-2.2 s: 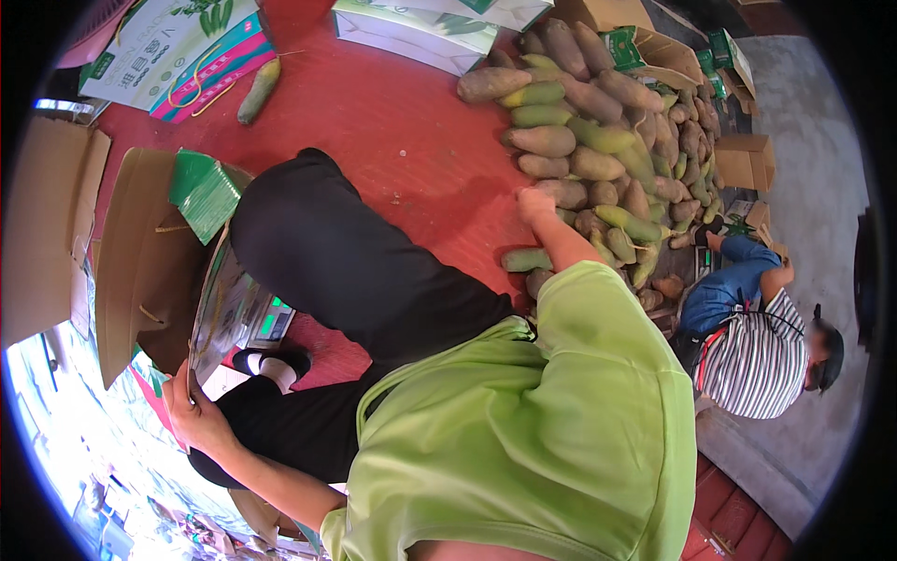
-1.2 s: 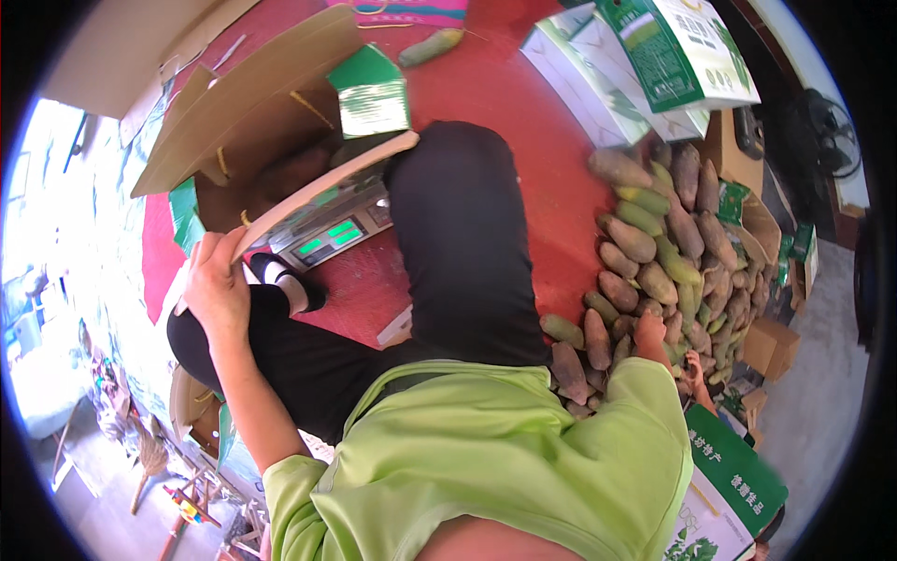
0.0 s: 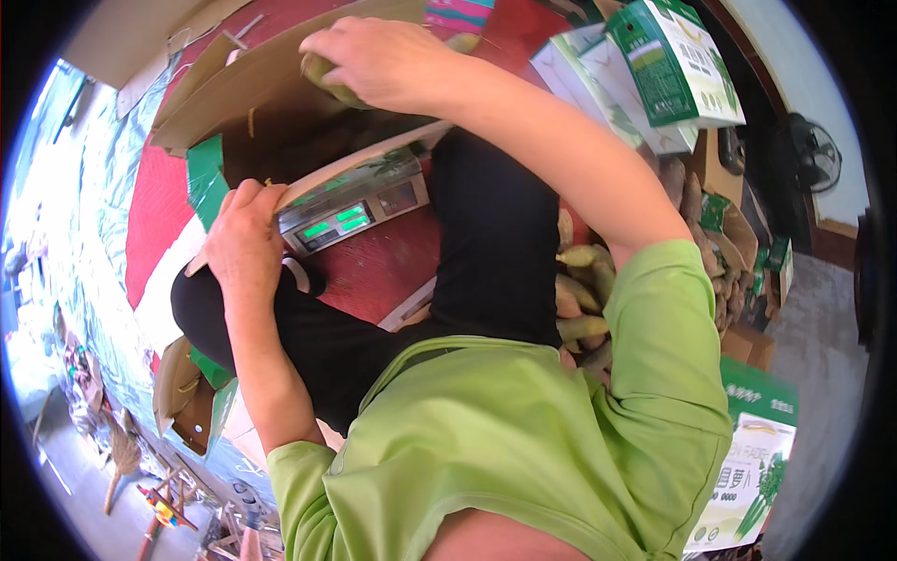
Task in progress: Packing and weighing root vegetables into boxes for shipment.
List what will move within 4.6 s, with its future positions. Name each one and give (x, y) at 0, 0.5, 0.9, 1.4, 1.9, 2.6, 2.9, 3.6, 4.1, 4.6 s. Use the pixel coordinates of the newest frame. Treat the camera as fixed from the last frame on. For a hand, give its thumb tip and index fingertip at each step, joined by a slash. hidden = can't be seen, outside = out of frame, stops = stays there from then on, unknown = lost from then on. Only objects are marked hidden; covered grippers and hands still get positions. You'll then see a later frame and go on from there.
green and white cardboard gift box: (301, 119) (326, 130) (328, 110) (321, 131) (313, 136) (310, 133) (319, 141) (315, 135) (328, 137) (312, 137)
yellow-green radish: (329, 77) (346, 119) (346, 119) (346, 119) (346, 119) (346, 119) (346, 119) hidden hidden hidden
green radish with brownish tip: hidden (590, 255) (595, 256) (594, 257) (595, 221) (291, 132) hidden hidden hidden hidden
dull green radish: hidden hidden hidden hidden hidden hidden hidden (570, 264) (571, 266) (592, 114)
left hand: (268, 212)/(281, 191) (269, 204)/(276, 183) (261, 208)/(268, 187) (266, 208)/(277, 186) (269, 205)/(276, 186) (266, 205)/(269, 191) (262, 205)/(266, 192) (252, 198)/(249, 180) (276, 193)/(266, 176) (275, 196)/(264, 186)
right hand: (322, 81)/(318, 44) (551, 137)/(553, 116) (547, 259)/(550, 238) (557, 261)/(559, 257) (619, 209)/(613, 206) (466, 13)/outside (569, 99)/(562, 86) (575, 280)/(591, 261) (581, 279)/(591, 260) (617, 149)/(624, 110)

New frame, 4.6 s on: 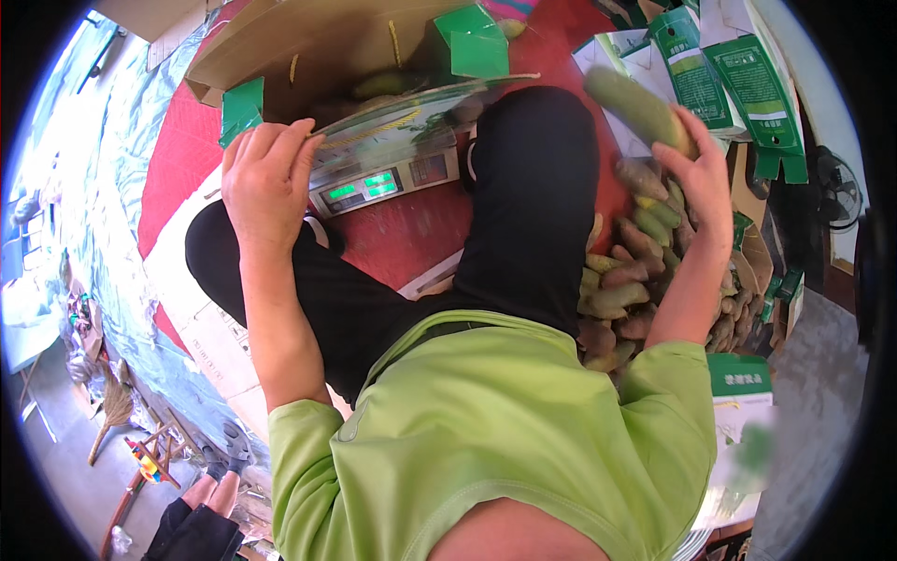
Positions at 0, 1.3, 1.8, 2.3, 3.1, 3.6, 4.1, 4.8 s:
green and white cardboard gift box: (364, 84) (364, 95) (373, 98) (359, 89) (355, 101) (357, 106) (363, 107) (378, 95)
right hand: (658, 147)/(668, 111) (588, 194)/(597, 176) (582, 231)/(588, 203) (581, 235)/(587, 213) (490, 32)/outside (595, 122)/(599, 101) (570, 251)/(577, 230) (576, 252)/(578, 239)

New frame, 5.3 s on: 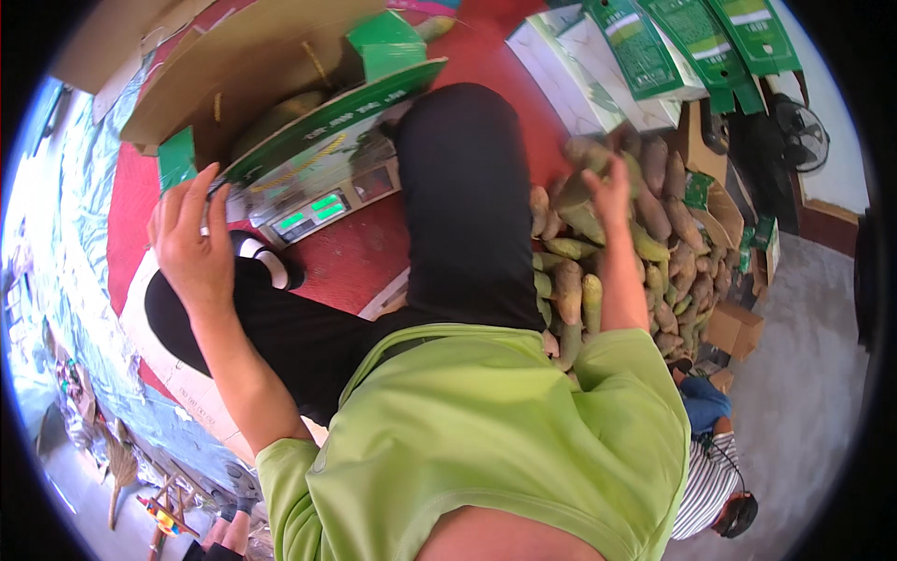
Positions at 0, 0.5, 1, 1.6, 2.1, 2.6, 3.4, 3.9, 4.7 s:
green and white cardboard gift box: (287, 119) (207, 142) (213, 127) (93, 211) (85, 387) (273, 454) hidden hidden hidden
long green radish: (579, 196) outside (229, 127) (149, 161) (108, 332) hidden hidden hidden hidden
left hand: (223, 188)/(215, 168) (229, 191)/(218, 173) (225, 189)/(225, 183) (140, 250)/(135, 251) (149, 428)/(150, 429) (279, 488)/(278, 487) (172, 273)/(173, 261) (255, 213)/(253, 206) (254, 212)/(252, 207)
right hand: (586, 173)/(602, 155) outside outside outside (98, 251)/(95, 244) (245, 417)/(242, 412) outside (739, 30)/(748, 39) unknown

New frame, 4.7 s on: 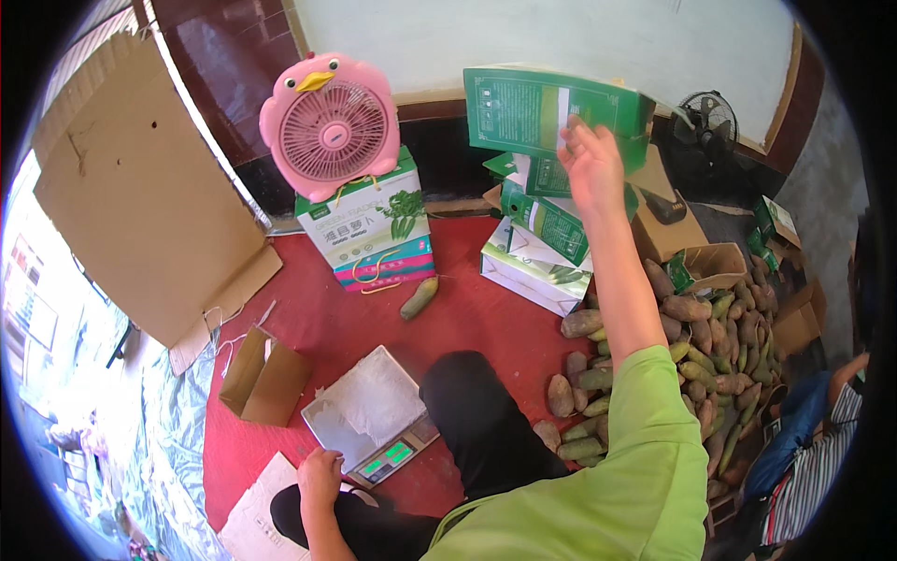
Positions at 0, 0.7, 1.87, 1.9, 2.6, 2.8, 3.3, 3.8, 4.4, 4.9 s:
green and white cardboard gift box: (554, 116) (313, 338) (330, 395) (333, 392) (339, 389) (338, 388) (334, 397) (325, 406) (312, 414) (331, 406)
short brown radish: (561, 396) (561, 396) (561, 396) (561, 396) (561, 396) (564, 391) (547, 392) (497, 344) (330, 391) hidden
left hand: (340, 461)/(338, 458) (319, 455)/(314, 447) (299, 459)/(298, 452) (300, 457)/(299, 451) (308, 455)/(304, 444) (313, 450)/(310, 440) (315, 452)/(315, 443) stops
right hand: (582, 127)/(593, 122) (362, 338)/(356, 317) (449, 345)/(442, 336) (463, 346)/(458, 338) (566, 417)/(576, 406) (563, 408)/(580, 394) (546, 401)/(567, 394) (510, 354)/(515, 341) (362, 386)/(339, 366) (359, 378)/(342, 366)

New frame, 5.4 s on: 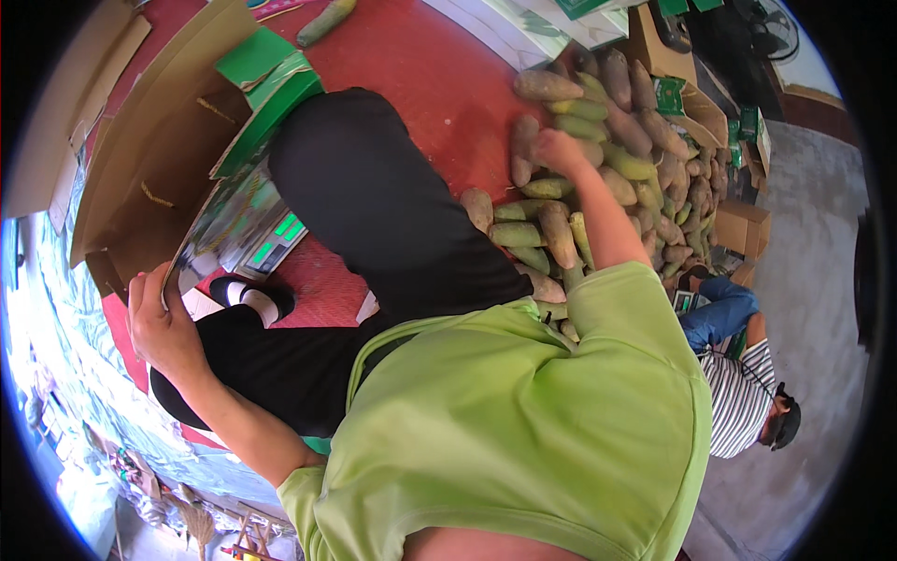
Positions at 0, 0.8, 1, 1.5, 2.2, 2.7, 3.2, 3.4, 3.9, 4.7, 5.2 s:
green and white cardboard gift box: (189, 168) (182, 179) (179, 190) (172, 201) (182, 173) (198, 164) (191, 165) (182, 168) (177, 189) (185, 168) (195, 161)
brown and green radish: (558, 234) (533, 212) (491, 131) (64, 195) hidden hidden hidden hidden hidden hidden hidden
tapered green radish: hidden hidden hidden hidden hidden (572, 231) (570, 224) (559, 205) (489, 27) hidden hidden
right hand: (531, 155)/(534, 139) (526, 208)/(534, 174) (492, 139)/(502, 94) (133, 174)/(89, 130) (273, 103)/(252, 73) (571, 192)/(567, 181) (567, 224)/(562, 208) (566, 210)/(565, 188) (526, 39)/outside (270, 61)/(254, 25) (519, 215)/(516, 196)

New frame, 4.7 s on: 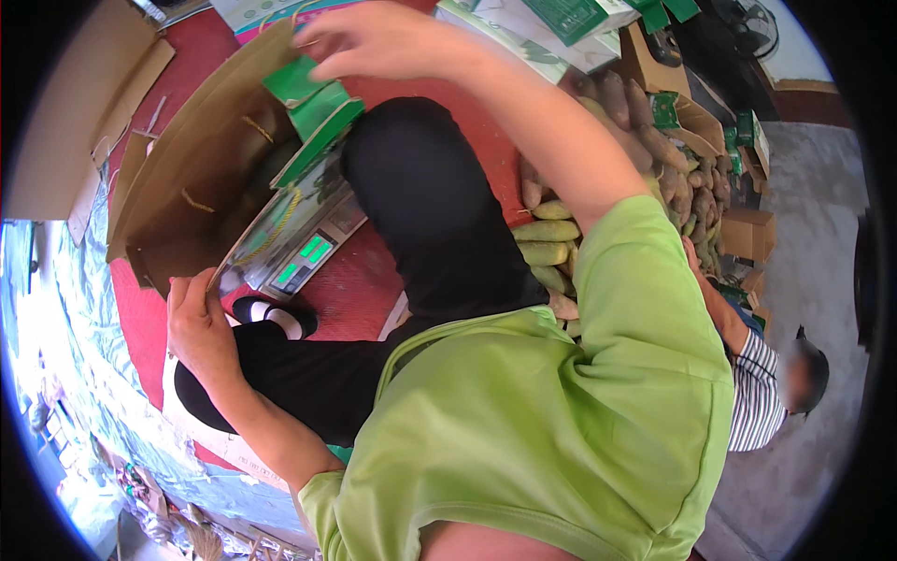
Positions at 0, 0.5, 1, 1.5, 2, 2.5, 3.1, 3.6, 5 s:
green and white cardboard gift box: (231, 175) (238, 172) (237, 170) (232, 178) (226, 192) (226, 180) (239, 166) (231, 173) (228, 196)
thick green radish: (541, 252) (541, 252) (537, 253) (543, 232) (468, 1) (239, 218) stops
plump brown radish: (594, 222) (594, 222) (594, 222) (594, 222) (594, 222) (594, 222) (594, 222) (586, 229) (206, 164)
right hand: (316, 85)/(299, 52) (535, 237)/(531, 219) (520, 266)/(513, 244) (547, 223)/(548, 191) (518, 13)/outside (245, 94)/(249, 77) (578, 182)/(587, 172) (578, 224)/(594, 200) (228, 155)/(183, 117)

